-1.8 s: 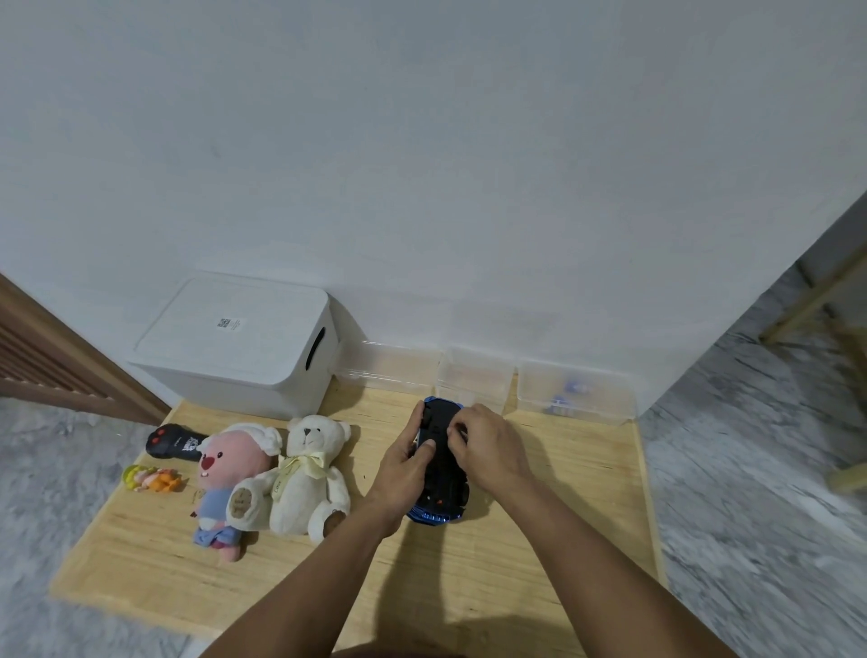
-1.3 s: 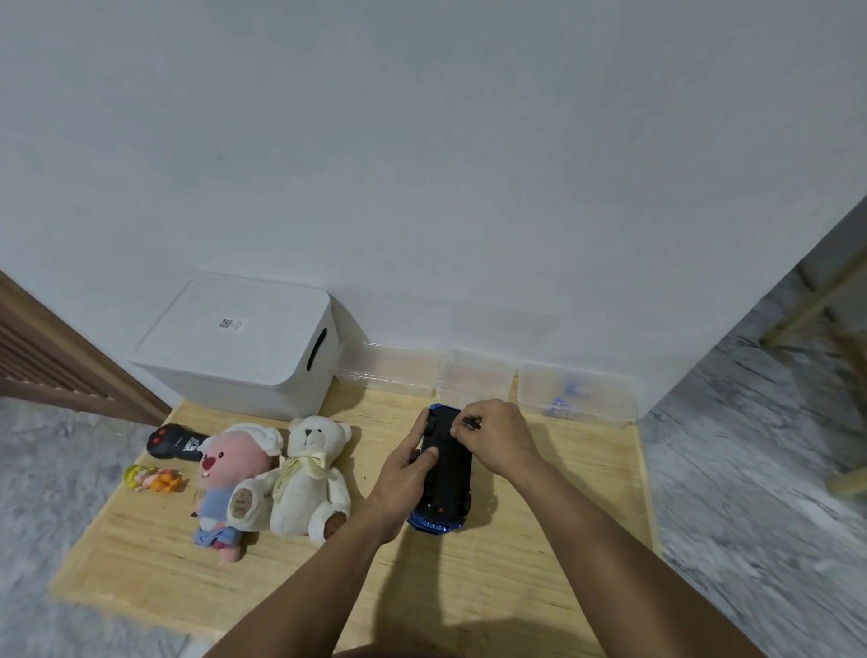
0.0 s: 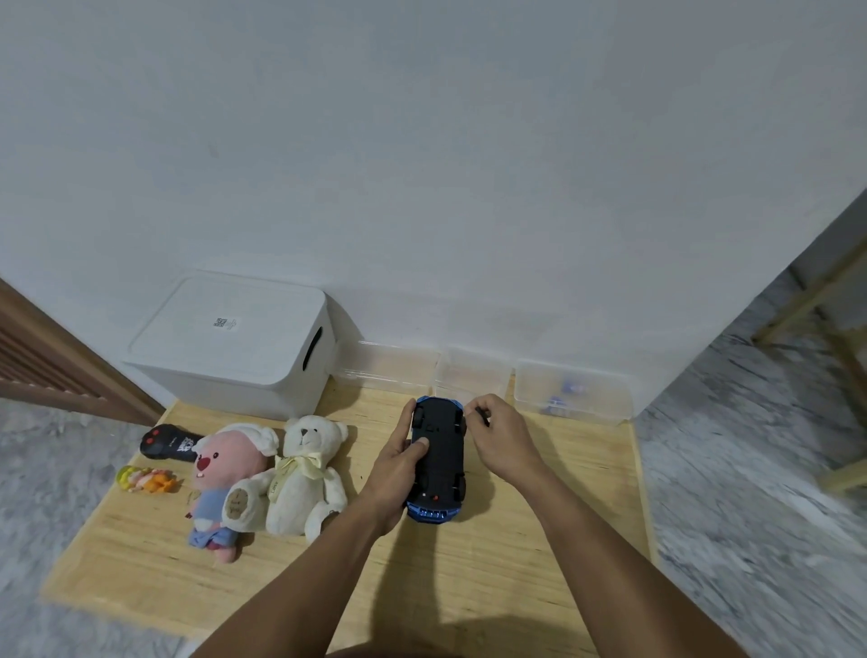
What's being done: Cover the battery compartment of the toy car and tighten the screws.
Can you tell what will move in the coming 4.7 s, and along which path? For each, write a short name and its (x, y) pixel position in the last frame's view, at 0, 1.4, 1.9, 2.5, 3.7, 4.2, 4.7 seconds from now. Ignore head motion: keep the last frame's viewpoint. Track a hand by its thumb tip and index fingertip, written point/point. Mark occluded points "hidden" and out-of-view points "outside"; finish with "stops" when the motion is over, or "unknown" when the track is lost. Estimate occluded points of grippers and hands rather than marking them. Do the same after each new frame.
small black screwdriver: (482, 412) (474, 430) (491, 423) (492, 422) (465, 385) stops
left hand: (427, 441)/(417, 398) (432, 438)/(425, 395) (431, 437)/(423, 393) (435, 438)/(416, 394) (439, 426)/(433, 391) stops
right hand: (469, 407)/(463, 414) (456, 423)/(453, 427) (451, 423)/(466, 436) (450, 427)/(479, 436) (455, 387)/(455, 376) stops

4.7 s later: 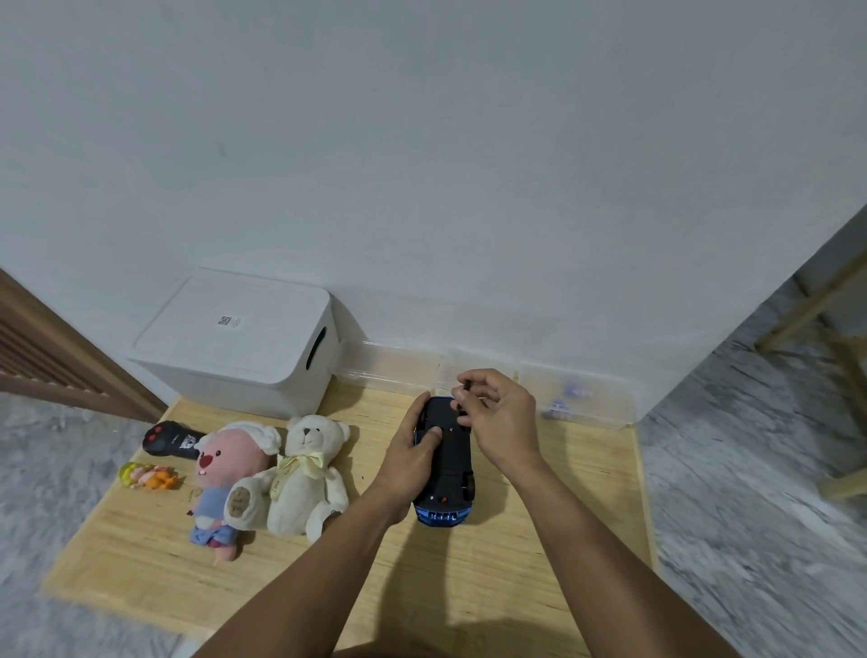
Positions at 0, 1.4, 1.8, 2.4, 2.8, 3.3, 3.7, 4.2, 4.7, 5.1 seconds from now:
blue toy car: (444, 461) (443, 469) (440, 472) (440, 473) (437, 474) (436, 477) (434, 480) (416, 480) (412, 469) (399, 465)
small black screwdriver: (466, 389) hidden (461, 410) hidden hidden hidden hidden (467, 436) (461, 479) (462, 480)
left hand: (440, 428)/(433, 391) (438, 438)/(434, 400) (435, 442)/(431, 405) (435, 441)/(432, 404) (432, 441)/(429, 404) (432, 444)/(430, 406) (432, 446)/(429, 407) (411, 450)/(398, 408) (411, 459)/(406, 445) (402, 452)/(404, 442)
right hand: (458, 391)/(458, 380) (442, 391)/(468, 400) (462, 395)/(460, 410) (456, 395)/(488, 431) (468, 413)/(471, 422) (471, 420)/(473, 434) (458, 407)/(482, 431) (485, 448)/(477, 447) (483, 491)/(467, 493) (457, 467)/(452, 464)

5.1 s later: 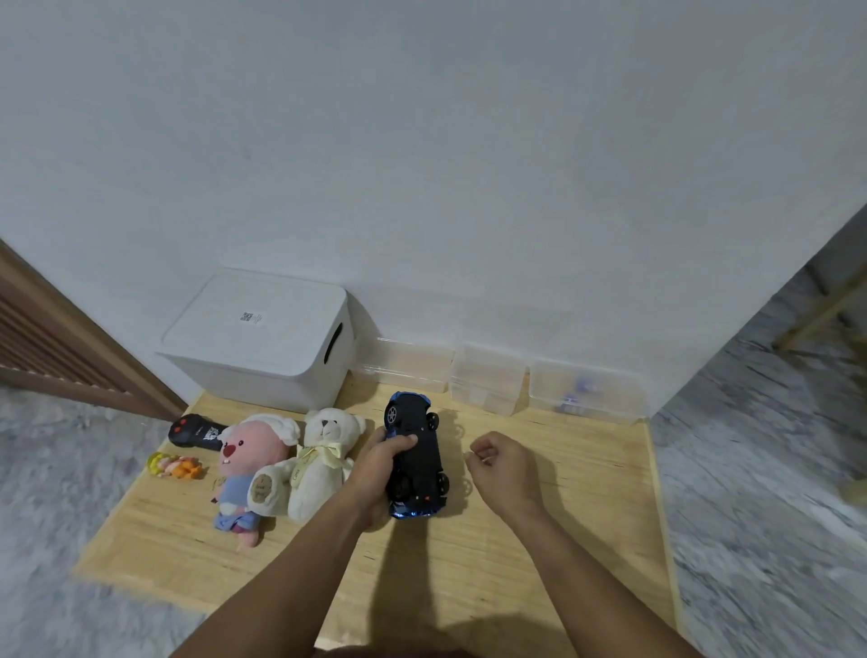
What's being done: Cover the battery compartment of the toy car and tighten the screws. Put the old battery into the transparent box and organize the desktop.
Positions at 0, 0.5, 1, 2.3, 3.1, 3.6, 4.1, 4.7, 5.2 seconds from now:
left hand: (418, 442)/(419, 433) (400, 447)/(410, 429) (401, 451)/(408, 433) (460, 398)/(461, 357) (471, 391)/(477, 362) (461, 398)/(475, 365) (448, 395)/(459, 357) (433, 400)/(443, 368) (403, 384)/(400, 385)
right hand: (470, 458)/(466, 455) (428, 462)/(422, 449) (433, 477)/(422, 463) (501, 399)/(527, 384) (508, 399)/(515, 377) (503, 410)/(512, 390) (502, 411)/(507, 384) (492, 411)/(493, 398) (483, 463)/(482, 457)

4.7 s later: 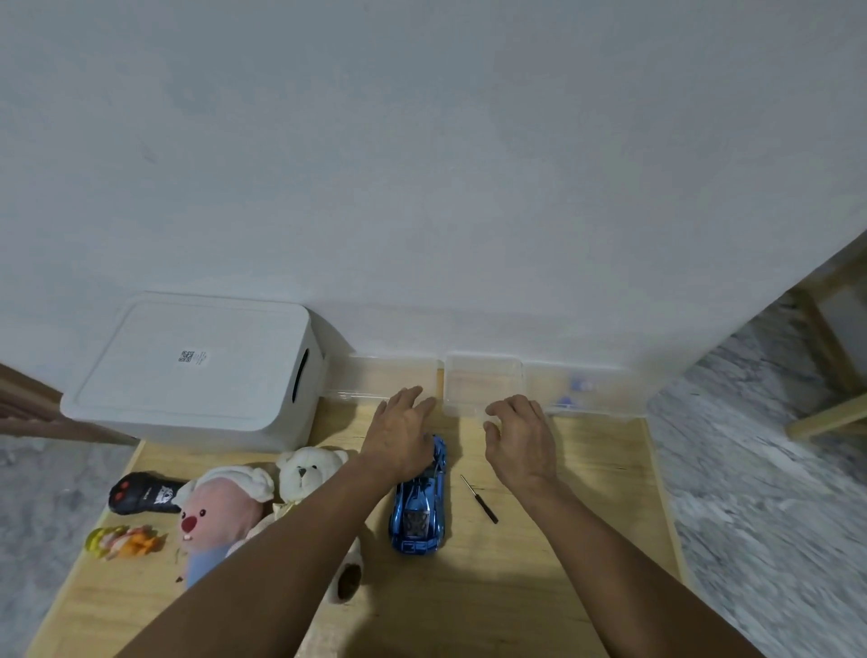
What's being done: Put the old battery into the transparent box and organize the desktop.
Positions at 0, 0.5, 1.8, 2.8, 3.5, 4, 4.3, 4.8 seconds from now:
small black screwdriver: (480, 499) (475, 479) (406, 391) (412, 382) stops
left hand: (424, 428)/(432, 388) (388, 412)/(384, 411) (371, 364)/(363, 355) (353, 397)/(348, 385) (435, 429)/(446, 364) (440, 430)/(447, 361) (442, 426)/(447, 362) (449, 429)/(449, 364)
right hand: (490, 431)/(490, 416) (485, 488)/(483, 479) (423, 393)/(413, 393) (432, 429)/(421, 423) (489, 436)/(485, 395) (488, 414)/(485, 380) (551, 421)/(578, 380) (550, 430)/(571, 381)

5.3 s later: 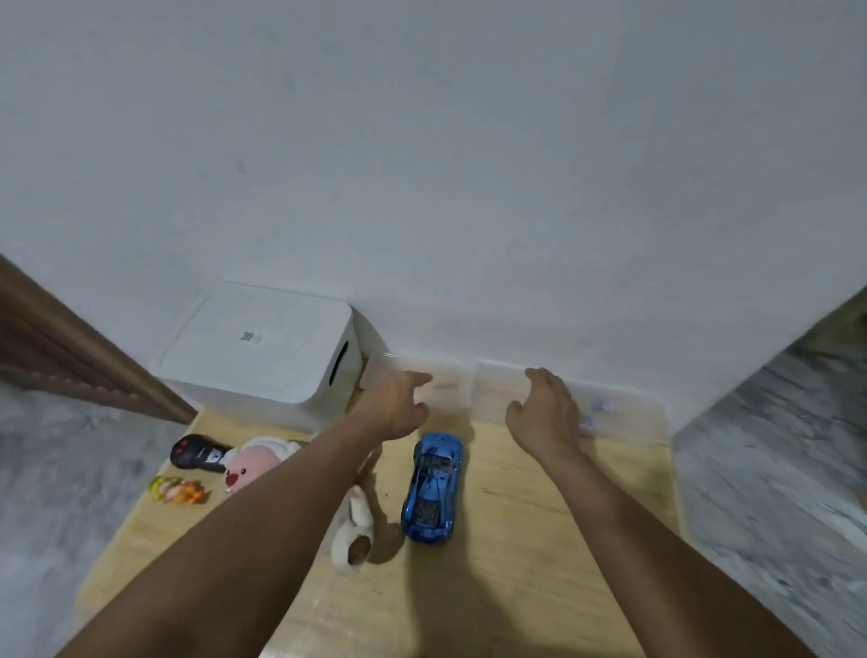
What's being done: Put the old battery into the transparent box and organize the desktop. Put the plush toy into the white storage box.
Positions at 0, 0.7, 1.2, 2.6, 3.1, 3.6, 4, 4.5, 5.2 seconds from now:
white storage box lid: (256, 339) (260, 340) (251, 340) (345, 364) (562, 491) (600, 573) (597, 574) (503, 517) (503, 517)
left hand: (423, 402)/(428, 370) (169, 365)/(162, 356) (148, 355)/(151, 359) (263, 372)/(230, 366) (459, 486)/(448, 479) (495, 578)/(485, 538) (519, 588)/(495, 560) (470, 537)/(454, 535) (260, 465)/(254, 448)
right hand: (520, 404)/(529, 371) (314, 374)/(320, 381) (291, 396)/(299, 394) (434, 419)/(439, 426) (676, 568)/(678, 554) (719, 652)/outside (701, 633)/(724, 645) (573, 553)/(601, 551) (334, 483)/(347, 481)

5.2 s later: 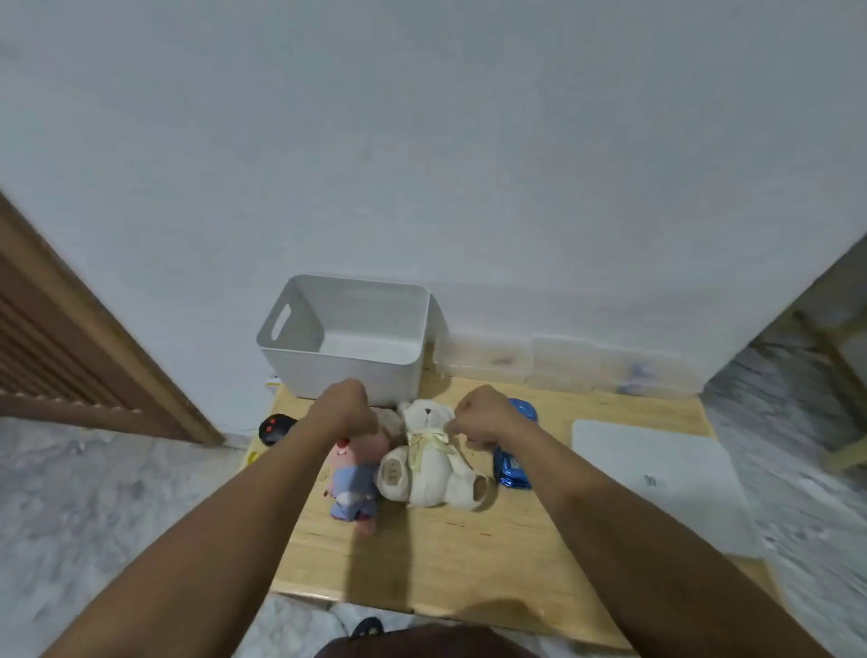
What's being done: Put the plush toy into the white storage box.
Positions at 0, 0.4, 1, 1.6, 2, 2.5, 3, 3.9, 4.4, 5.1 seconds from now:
pink plush toy in blue outfit: (358, 469) (360, 467) (282, 393) (302, 295) (324, 325) (333, 340) (323, 340) stops
white teddy bear: (429, 457) (427, 460) (428, 377) (351, 293) (360, 326) (367, 340) (347, 337) stops
black remote control: (276, 430) (276, 430) (276, 430) (276, 430) (276, 430) (276, 430) (276, 430) (281, 429) (282, 431) (250, 370)
small yellow and orange doll: (277, 466) (277, 466) (277, 466) (277, 466) (277, 466) (277, 466) (277, 466) (281, 465) (271, 470) (240, 430)
left hand: (373, 425)/(360, 412) (386, 461)/(370, 413) (301, 380)/(337, 368) (322, 284)/(306, 264) (335, 323)/(324, 311) (335, 329)/(335, 332) (308, 307)/(305, 292) (271, 465)/(258, 458) (274, 470)/(258, 453) (254, 441)/(225, 404)
right hand: (450, 432)/(466, 426) (407, 442)/(438, 416) (403, 365)/(403, 362) (349, 276)/(376, 236) (359, 325)/(380, 291) (365, 343)/(387, 316) (344, 323)/(352, 312) (295, 441)/(292, 420) (288, 448)/(288, 421) (247, 397)/(237, 348)

